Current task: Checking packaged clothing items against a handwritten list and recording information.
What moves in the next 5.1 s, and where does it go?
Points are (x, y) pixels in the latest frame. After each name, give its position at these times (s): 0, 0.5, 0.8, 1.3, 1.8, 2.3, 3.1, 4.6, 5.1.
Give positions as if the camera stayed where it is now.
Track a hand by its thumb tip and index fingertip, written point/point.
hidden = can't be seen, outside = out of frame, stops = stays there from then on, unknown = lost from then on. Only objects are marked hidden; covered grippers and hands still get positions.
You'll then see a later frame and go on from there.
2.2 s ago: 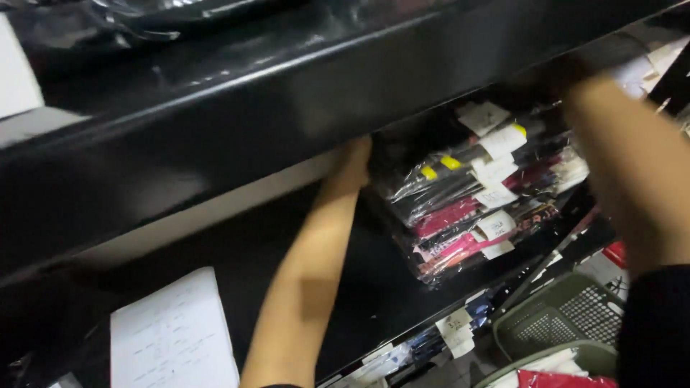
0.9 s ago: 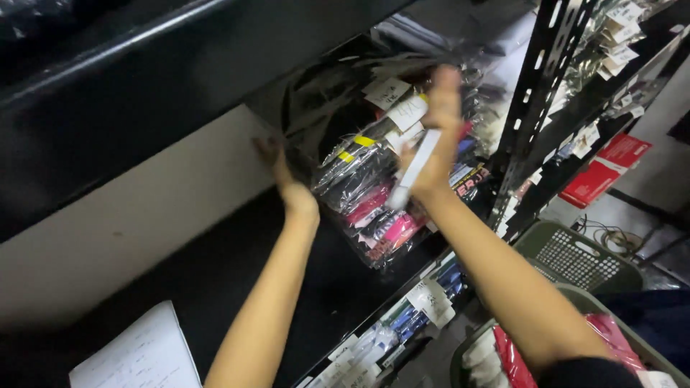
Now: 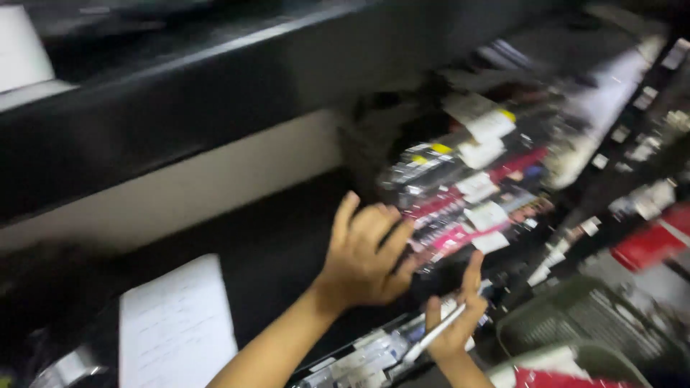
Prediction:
silver pen: (440, 328) outside outside outside (454, 341) hidden hidden hidden hidden
red-covered notebook with handwritten list: (176, 327) (176, 327) (176, 327) (197, 352) (363, 320) (381, 307) (419, 300) hidden (439, 272)
bagged black shirt with neon green lettering: hidden (2, 310) (2, 310) outside (84, 384) (192, 343) (202, 349) (218, 334) (244, 329)
left hand: (415, 258)/(408, 221) (192, 373)/(189, 346) outside outside outside outside/(233, 387) outside (296, 347)/(275, 299) (249, 345)/(239, 314)
right hand: (433, 293)/(476, 267) outside/(270, 377) outside outside (425, 339)/(407, 314) (465, 346)/(452, 320) (483, 338)/(462, 324) unknown

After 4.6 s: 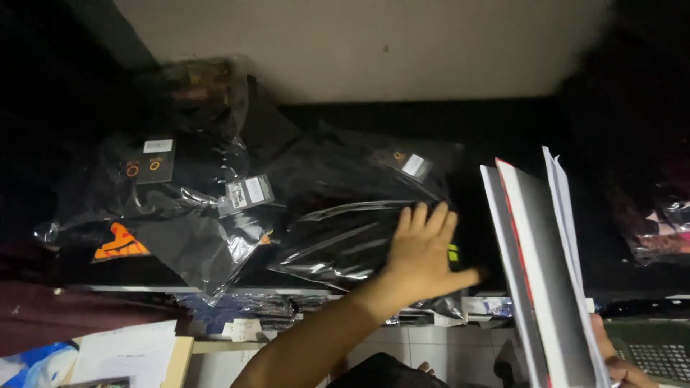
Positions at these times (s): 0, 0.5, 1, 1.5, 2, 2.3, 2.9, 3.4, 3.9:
silver pen: hidden hidden hidden (415, 341) (467, 302) (495, 308) (493, 258) (549, 387) (448, 280)
red-covered notebook with handwritten list: hidden (623, 268) (498, 260) (359, 252) (354, 258) (358, 256) (379, 271) (349, 225) (351, 235)
bagged black shirt with neon green lettering: (367, 221) (415, 230) (476, 200) (487, 206) stops
left hand: (479, 274)/(452, 216) (442, 251)/(439, 216) (448, 233)/(418, 198) (250, 195)/(255, 174) (372, 254)/(401, 214) (361, 271)/(396, 249) (332, 318)/(380, 258) (346, 252)/(367, 252) (340, 256)/(354, 256)

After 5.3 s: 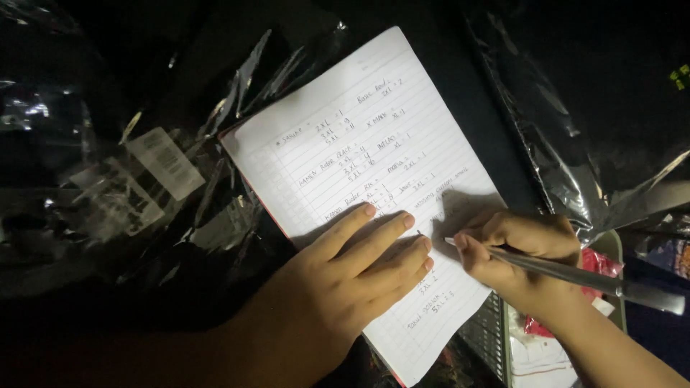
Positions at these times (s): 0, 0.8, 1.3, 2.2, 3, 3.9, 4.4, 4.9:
silver pen: (571, 276) (574, 276) (576, 275) (580, 278) (575, 276) (580, 269) (594, 263) (591, 271)
left hand: (390, 292)/(419, 261) (405, 275)/(419, 259) (388, 295)/(424, 260) (386, 294)/(428, 259) (391, 296)/(426, 261) (396, 291)/(429, 259) (395, 309)/(435, 262) (396, 306)/(434, 261)
right hand: (456, 240)/(486, 266) (461, 237)/(493, 267) (462, 234)/(498, 268) (469, 233)/(499, 268) (472, 229)/(495, 264) (480, 228)/(503, 261) stops

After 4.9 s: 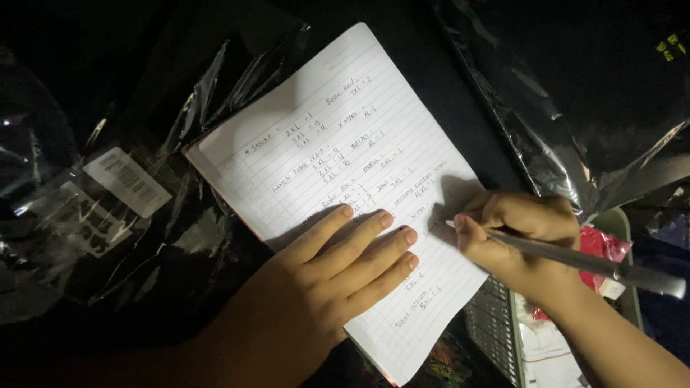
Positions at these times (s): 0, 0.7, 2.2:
silver pen: (571, 257) (604, 240) (677, 274)
left hand: (372, 306)/(410, 258) (403, 337)/(419, 262) (431, 378)/(434, 275)
right hand: (458, 217)/(488, 249) (503, 211)/(523, 237) (607, 209)/(549, 199)

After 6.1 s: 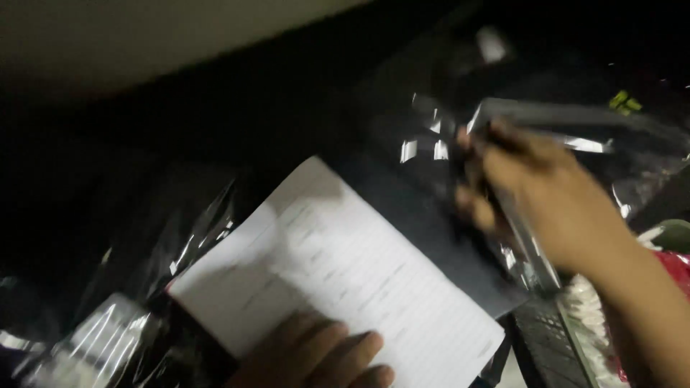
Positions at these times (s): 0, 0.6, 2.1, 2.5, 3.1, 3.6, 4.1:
silver pen: (517, 221) (543, 370) (518, 370) (520, 370) (528, 365) (524, 367) (519, 372)
bagged black shirt with neon green lettering: (539, 140) (498, 157) stops
left hand: (391, 382)/(381, 364) outside/(366, 373) outside/(354, 376) outside/(353, 375) outside/(359, 372) stops
right hand: (459, 200)/(468, 157) (449, 327)/(436, 329) (418, 333)/(450, 361) (424, 328)/(458, 359) (429, 319)/(465, 355) (426, 321)/(452, 349) (426, 323)/(461, 359)

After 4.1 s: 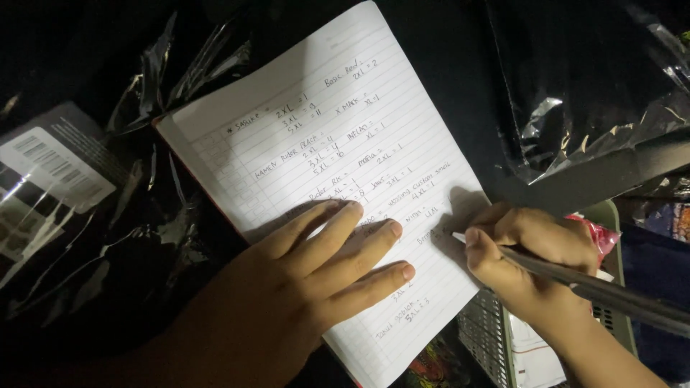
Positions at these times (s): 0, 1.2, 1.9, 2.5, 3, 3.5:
silver pen: (577, 281) (609, 278) (617, 260) (626, 272) (608, 270) (601, 276)
left hand: (348, 298)/(405, 265) (377, 316)/(412, 281) (354, 315)/(413, 282) outside/(414, 289) (374, 318)/(412, 286) (371, 307)/(410, 283)
right hand: (468, 229)/(504, 267) (484, 222)/(508, 259) (515, 217)/(521, 249) (509, 232)/(526, 244) (491, 220)/(524, 257) (475, 222)/(504, 258)

